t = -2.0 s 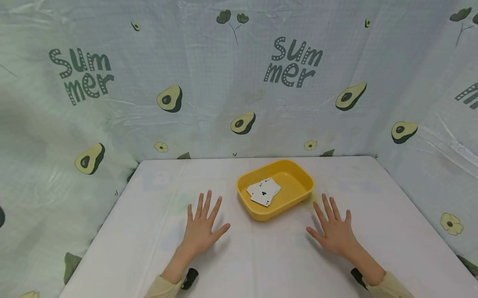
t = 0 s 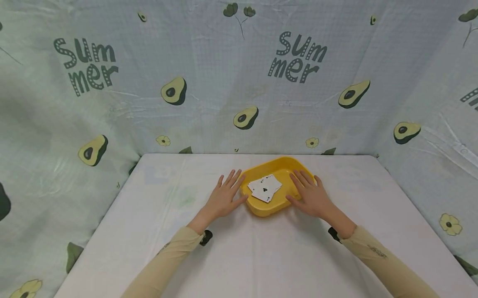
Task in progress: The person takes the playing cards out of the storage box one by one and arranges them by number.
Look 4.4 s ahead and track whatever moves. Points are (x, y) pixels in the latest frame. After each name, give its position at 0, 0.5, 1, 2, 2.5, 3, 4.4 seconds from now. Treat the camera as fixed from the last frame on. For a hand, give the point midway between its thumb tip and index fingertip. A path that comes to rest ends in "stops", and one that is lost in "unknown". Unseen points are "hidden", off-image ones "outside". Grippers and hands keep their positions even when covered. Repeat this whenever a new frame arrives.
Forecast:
right hand: (285, 185) (275, 182) (267, 181) (257, 188) (256, 191) (258, 189) (270, 185)

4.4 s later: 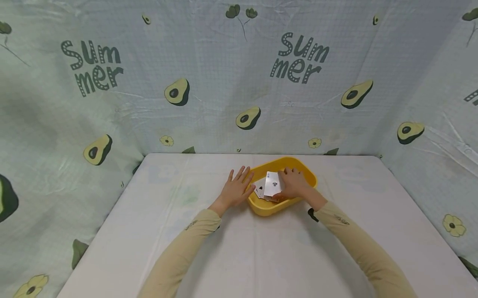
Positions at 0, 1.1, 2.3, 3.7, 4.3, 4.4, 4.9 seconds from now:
ace of clubs playing card: (274, 184) (292, 174) (326, 169) (325, 181) stops
right hand: (273, 185) (292, 175) (326, 171) (326, 182) stops

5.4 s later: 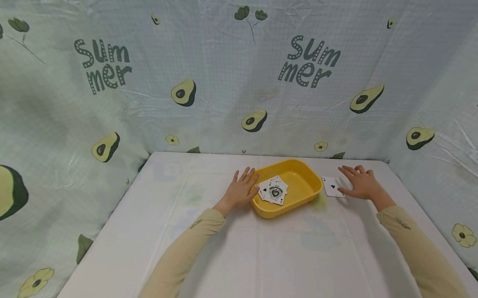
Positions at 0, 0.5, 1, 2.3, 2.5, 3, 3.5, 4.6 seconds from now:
right hand: (336, 179) (329, 176) (316, 179) (280, 183) (277, 185) (271, 187) (271, 191) (271, 194)

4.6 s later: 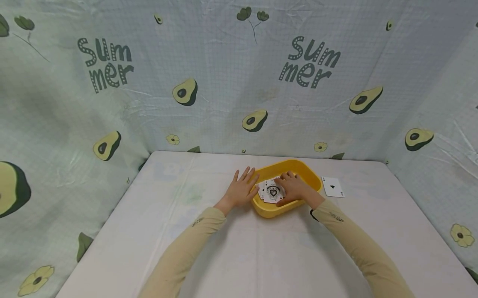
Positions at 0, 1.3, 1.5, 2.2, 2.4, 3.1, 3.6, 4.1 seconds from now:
ace of spades playing card: (273, 192) (279, 186) (282, 186) (292, 181) (296, 180) (321, 180) (340, 182) (352, 183)
right hand: (272, 193) (280, 187) (283, 186) (294, 183) (298, 182) (323, 181) (342, 184) (355, 185)

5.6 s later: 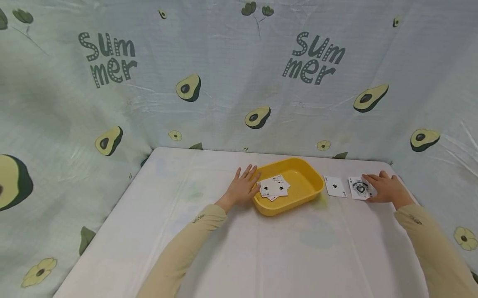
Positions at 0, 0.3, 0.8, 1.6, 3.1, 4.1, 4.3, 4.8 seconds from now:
right hand: (361, 190) (360, 189) (361, 189) (356, 185) (314, 184) (283, 182) (279, 182) (273, 186)

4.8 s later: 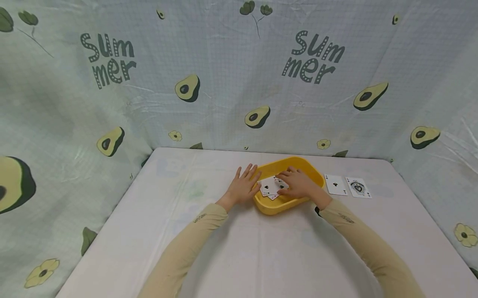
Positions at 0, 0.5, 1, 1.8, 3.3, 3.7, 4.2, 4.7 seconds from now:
two of spades playing card: (274, 187) (274, 187) (275, 188) (275, 187) (276, 184) (279, 181) (285, 179) (295, 180)
right hand: (273, 185) (273, 188) (274, 189) (272, 185) (276, 185) (279, 182) (285, 179) (295, 180)

